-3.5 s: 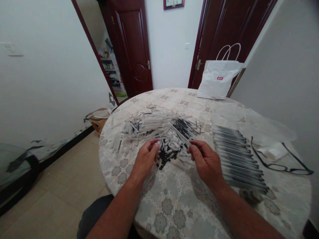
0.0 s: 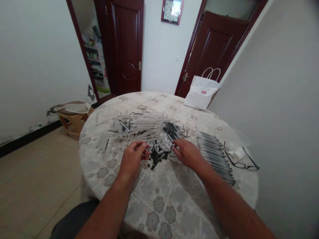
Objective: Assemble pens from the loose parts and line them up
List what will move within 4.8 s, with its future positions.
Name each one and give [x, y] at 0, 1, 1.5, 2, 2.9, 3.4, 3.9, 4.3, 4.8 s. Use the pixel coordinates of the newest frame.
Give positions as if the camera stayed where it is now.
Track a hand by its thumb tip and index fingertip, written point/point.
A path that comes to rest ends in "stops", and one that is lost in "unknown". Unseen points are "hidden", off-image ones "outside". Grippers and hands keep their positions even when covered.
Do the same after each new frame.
translucent pen barrel: hidden hidden hidden hidden [149, 149] [151, 131] [156, 132] stops
thin black ink refill: hidden hidden hidden hidden [176, 136] [189, 134] [185, 134] [182, 134] [181, 134]
left hand: [148, 143]/[147, 145] [139, 148]/[145, 140] [140, 148]/[143, 142] [143, 145]/[146, 144] [153, 148]/[156, 144] [148, 126]/[151, 129] [153, 128]/[155, 131] stops
right hand: [174, 148]/[173, 144] [170, 147]/[169, 144] [176, 144]/[173, 141] [173, 143]/[171, 141] [178, 140]/[175, 137] [197, 131]/[190, 136] [196, 132]/[189, 136] stops

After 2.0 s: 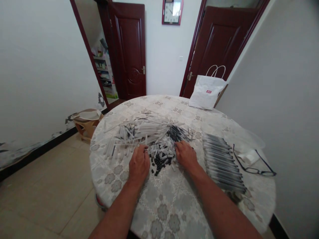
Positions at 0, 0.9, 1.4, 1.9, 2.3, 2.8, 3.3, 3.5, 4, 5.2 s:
translucent pen barrel: hidden [152, 155] [152, 137] [158, 138] [160, 138] [159, 137] [168, 141] [170, 143] [174, 149] [156, 140]
thin black ink refill: hidden [180, 141] [192, 139] [187, 140] [184, 139] [183, 139] [179, 142] hidden hidden hidden
left hand: [146, 151]/[149, 149] [155, 155]/[158, 150] [150, 133]/[153, 135] [154, 134]/[157, 136] [157, 136]/[159, 137] [156, 136]/[158, 137] [163, 139]/[165, 139] [169, 142]/[171, 142] [170, 145]/[173, 147] [157, 136]/[154, 138]
right hand: [177, 148]/[175, 145] [182, 144]/[178, 142] [199, 136]/[193, 140] [198, 137]/[192, 141] [198, 137]/[193, 141] [197, 137]/[192, 141] [188, 141]/[182, 140] [182, 145]/[174, 144] [181, 153]/[172, 145] [169, 155]/[169, 155]

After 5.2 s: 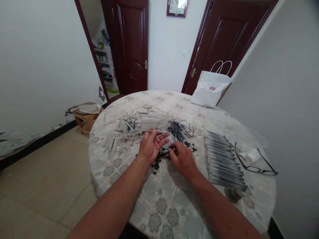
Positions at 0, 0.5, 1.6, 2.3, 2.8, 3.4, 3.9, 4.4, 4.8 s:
translucent pen barrel: [157, 133] [162, 135] [162, 136] [164, 137] [163, 136] [164, 137] [177, 131] stops
small black pen tip: [169, 149] [176, 139] hidden [178, 141] [177, 141] hidden hidden hidden hidden
left hand: [158, 130]/[155, 131] [167, 136]/[163, 135] [170, 137]/[165, 136] [171, 138]/[166, 137] [170, 138]/[166, 137] [171, 139]/[167, 138] [169, 142]/[169, 142] [166, 153]/[168, 151] [165, 147]/[167, 145]
right hand: [169, 149]/[169, 149] [177, 142]/[177, 140] unknown

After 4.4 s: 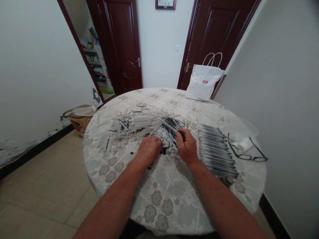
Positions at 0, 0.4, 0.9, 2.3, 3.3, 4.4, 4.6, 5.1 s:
translucent pen barrel: [170, 126] [169, 125] [164, 130] [159, 134] [157, 134] [213, 128] [211, 127] hidden
small translucent pen cap: hidden [159, 137] [147, 128] [146, 128] hidden hidden hidden hidden
left hand: [160, 149]/[162, 147] [158, 143]/[161, 142] [148, 128]/[146, 127] [144, 127]/[142, 128] [147, 128]/[146, 129] [155, 135]/[153, 134] [153, 134]/[152, 134] [148, 131]/[148, 131]
right hand: [178, 134]/[177, 132] [178, 134]/[177, 132] [173, 138]/[173, 136] [170, 141]/[169, 140] [167, 138]/[167, 141] [219, 132]/[216, 134] [215, 132]/[213, 134] [190, 144]/[189, 145]

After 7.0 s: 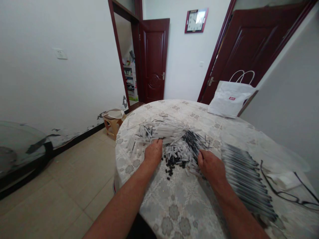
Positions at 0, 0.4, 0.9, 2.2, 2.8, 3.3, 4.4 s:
translucent pen barrel: [161, 141] [162, 142] [171, 145] [179, 153] [176, 157] [161, 154] [166, 154]
thin black ink refill: [197, 148] [199, 148] [203, 147] [185, 154] hidden hidden hidden
small black pen tip: hidden hidden hidden hidden hidden [170, 176] [178, 159]
left hand: [160, 147]/[162, 144] [160, 148]/[163, 146] [168, 153]/[171, 150] [172, 157]/[176, 151] [173, 153]/[175, 155] [162, 149]/[162, 152] [168, 154]/[165, 152]
right hand: [201, 154]/[201, 154] [202, 152]/[199, 150] [215, 150]/[209, 151] [190, 157]/[186, 155] [183, 164]/[181, 161] [173, 179]/[170, 176] [179, 162]/[179, 159]

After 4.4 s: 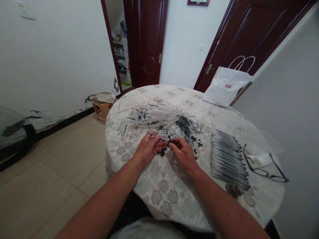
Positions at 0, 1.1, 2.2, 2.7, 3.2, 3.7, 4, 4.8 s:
translucent pen barrel: [158, 136] [160, 138] [160, 139] [161, 140] [160, 139] [181, 125] [184, 127] [173, 132]
small translucent pen cap: hidden hidden hidden hidden hidden hidden [165, 134] [155, 127]
left hand: [160, 136]/[157, 135] [163, 139]/[160, 138] [163, 139]/[161, 138] [164, 140]/[161, 139] [163, 139]/[161, 139] [154, 131]/[152, 130] [164, 138]/[168, 135] [156, 125]/[154, 124]
right hand: [170, 144]/[170, 142] [174, 142]/[171, 149] [173, 145]/[172, 146] [173, 144]/[172, 151] [172, 145]/[171, 151] [187, 137]/[181, 138] [189, 137]/[185, 131] [186, 138]/[183, 134]

